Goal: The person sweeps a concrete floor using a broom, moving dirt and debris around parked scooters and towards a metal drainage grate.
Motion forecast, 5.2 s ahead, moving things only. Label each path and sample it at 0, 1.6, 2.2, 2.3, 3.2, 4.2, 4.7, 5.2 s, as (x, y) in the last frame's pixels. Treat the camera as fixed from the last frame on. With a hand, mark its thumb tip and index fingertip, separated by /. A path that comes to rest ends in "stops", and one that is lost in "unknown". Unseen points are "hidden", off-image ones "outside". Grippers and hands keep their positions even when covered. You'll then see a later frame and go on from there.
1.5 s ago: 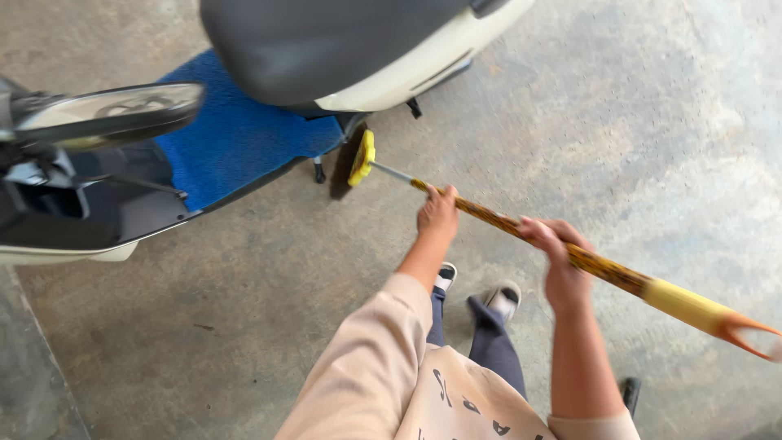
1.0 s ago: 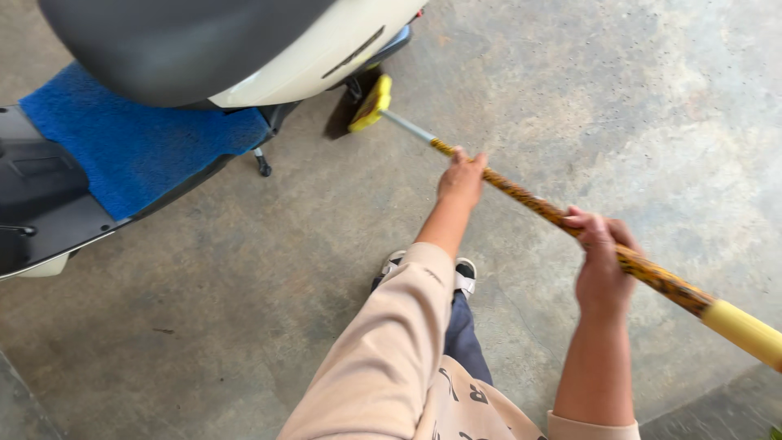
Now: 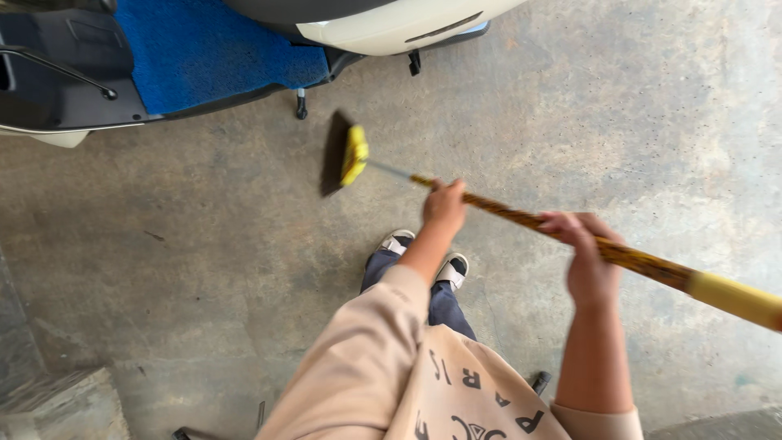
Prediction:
yellow broom with leopard-print handle: (503, 211) (449, 322) (443, 351) (488, 347) (658, 356) (613, 240) (767, 188) (626, 134)
left hand: (461, 204)/(459, 188) (431, 326)/(425, 317) (430, 324)/(424, 312) (476, 318)/(464, 301) (600, 323)/(583, 310) (549, 233)/(536, 223) (696, 189)/(684, 171) (549, 142)/(539, 134)

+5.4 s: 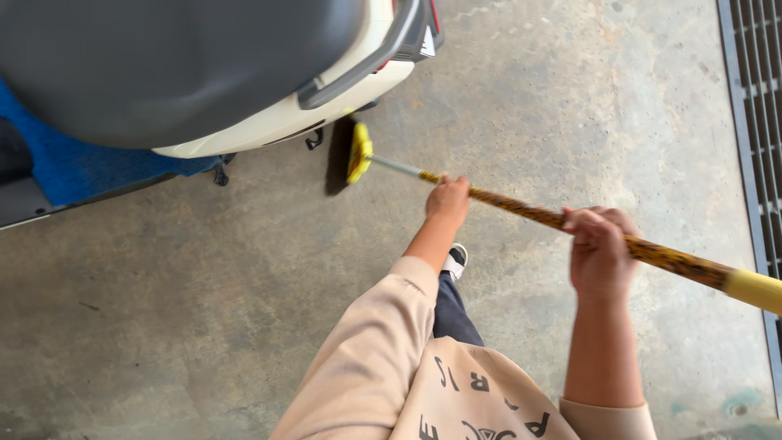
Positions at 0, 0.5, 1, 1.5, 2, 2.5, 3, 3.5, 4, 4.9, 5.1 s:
yellow broom with leopard-print handle: (507, 204) (613, 227) (553, 194) (607, 18) (492, 66) (445, 155) outside (436, 135) outside (607, 100) (690, 51)
left hand: (461, 194)/(459, 187) (573, 232)/(562, 222) (510, 204)/(503, 194) (602, 36)/(585, 21) (533, 84)/(514, 85) (477, 125)/(462, 132) outside (477, 74)/(457, 83) outside (736, 60)/(692, 81) outside
right hand: (591, 221)/(588, 237) outside (625, 183)/(647, 208) outside/(662, 10) (509, 137)/(497, 138) (446, 171)/(448, 174) outside (442, 150)/(434, 151) outside (564, 114)/(565, 115) (629, 44)/(629, 43)

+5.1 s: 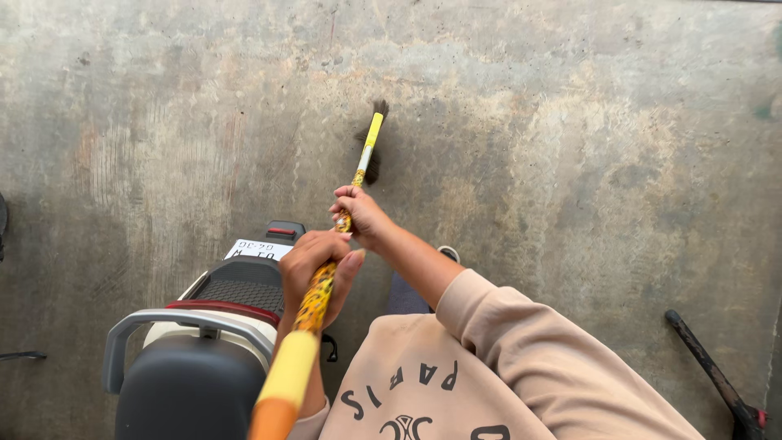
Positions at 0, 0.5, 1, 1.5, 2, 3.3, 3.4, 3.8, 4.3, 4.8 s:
yellow broom with leopard-print handle: (343, 224) (429, 213) (356, 134) (386, 106) (463, 95) outside outside outside outside outside
left hand: (356, 248)/(343, 259) (388, 199)/(393, 211) (356, 115)/(351, 137) (333, 65)/(343, 103) (471, 48)/(474, 68) outside outside outside outside outside
right hand: (337, 199)/(338, 191) (447, 206)/(452, 203) (358, 136)/(358, 133) (421, 110)/(421, 110) (460, 113)/(461, 112) (417, 4)/(414, 4) outside outside outside outside

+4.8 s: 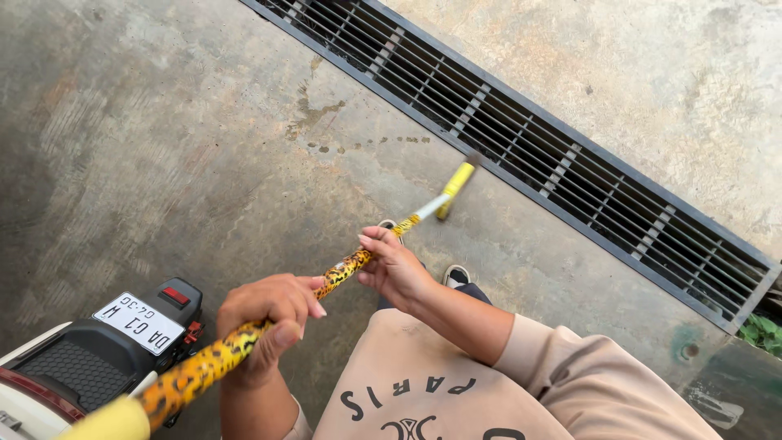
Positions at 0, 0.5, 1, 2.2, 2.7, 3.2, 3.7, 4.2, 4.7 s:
yellow broom with leopard-print handle: (340, 271) (353, 195) (189, 147) (385, 174) (554, 222) (581, 235) (588, 257) (734, 298) (724, 345)
left hand: (305, 313)/(296, 322) (322, 183)/(323, 191) (106, 142)/(115, 162) (346, 144)/(339, 165) (617, 238)/(594, 239) (637, 213)/(603, 221) (650, 273)/(628, 270) outside outside
right hand: (369, 238)/(371, 232) (373, 194)/(375, 194) (235, 136)/(248, 133) (411, 178)/(417, 179) (538, 207)/(540, 203) (573, 242)/(572, 242) (569, 248)/(570, 249) (694, 291)/(692, 293) (674, 314)/(674, 313)

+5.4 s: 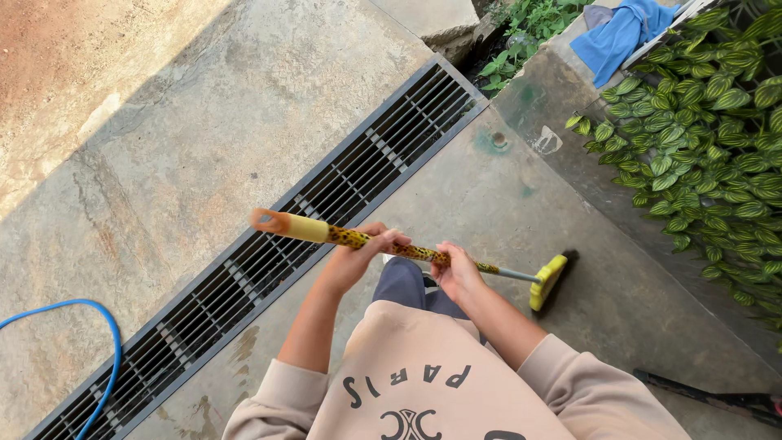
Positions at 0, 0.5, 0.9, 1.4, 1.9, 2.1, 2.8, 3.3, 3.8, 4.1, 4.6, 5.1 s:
yellow broom with leopard-print handle: (415, 252) (380, 170) (428, 145) (471, 125) (411, 141) (401, 198) (268, 432) outside outside outside outside outside
left hand: (390, 235)/(397, 247) (395, 177)/(381, 181) (418, 123)/(409, 138) (486, 92)/(482, 106) (390, 131)/(398, 149) (373, 194)/(387, 200) outside outside outside (221, 432)/outside (263, 419)/(272, 419) outside
right hand: (439, 247)/(442, 247) (384, 162)/(387, 157) (441, 148)/(449, 147) (465, 134)/(468, 131) (414, 131)/(419, 128) (399, 185)/(402, 182) (296, 381)/(300, 371) outside outside outside outside outside

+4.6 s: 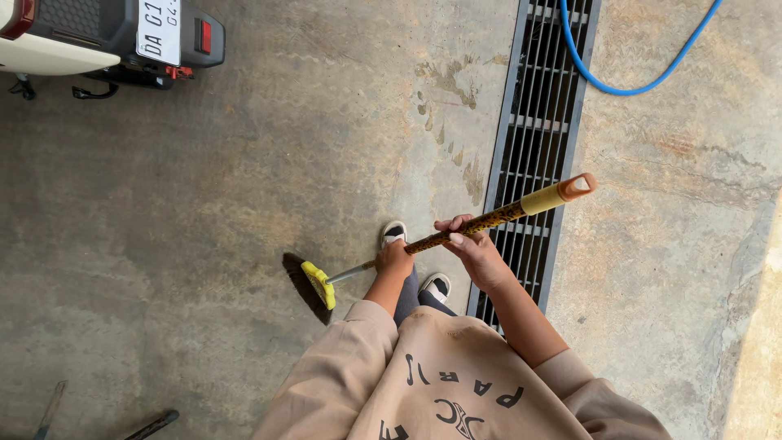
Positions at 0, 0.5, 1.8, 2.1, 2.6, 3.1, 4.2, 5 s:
yellow broom with leopard-print handle: (430, 242) (479, 84) outside outside outside outside outside outside
left hand: (413, 248)/(406, 248) (472, 93)/(474, 92) outside outside (297, 16)/(279, 22) outside outside outside
right hand: (464, 231)/(456, 227) (503, 48)/(507, 63) outside outside outside outside outside outside

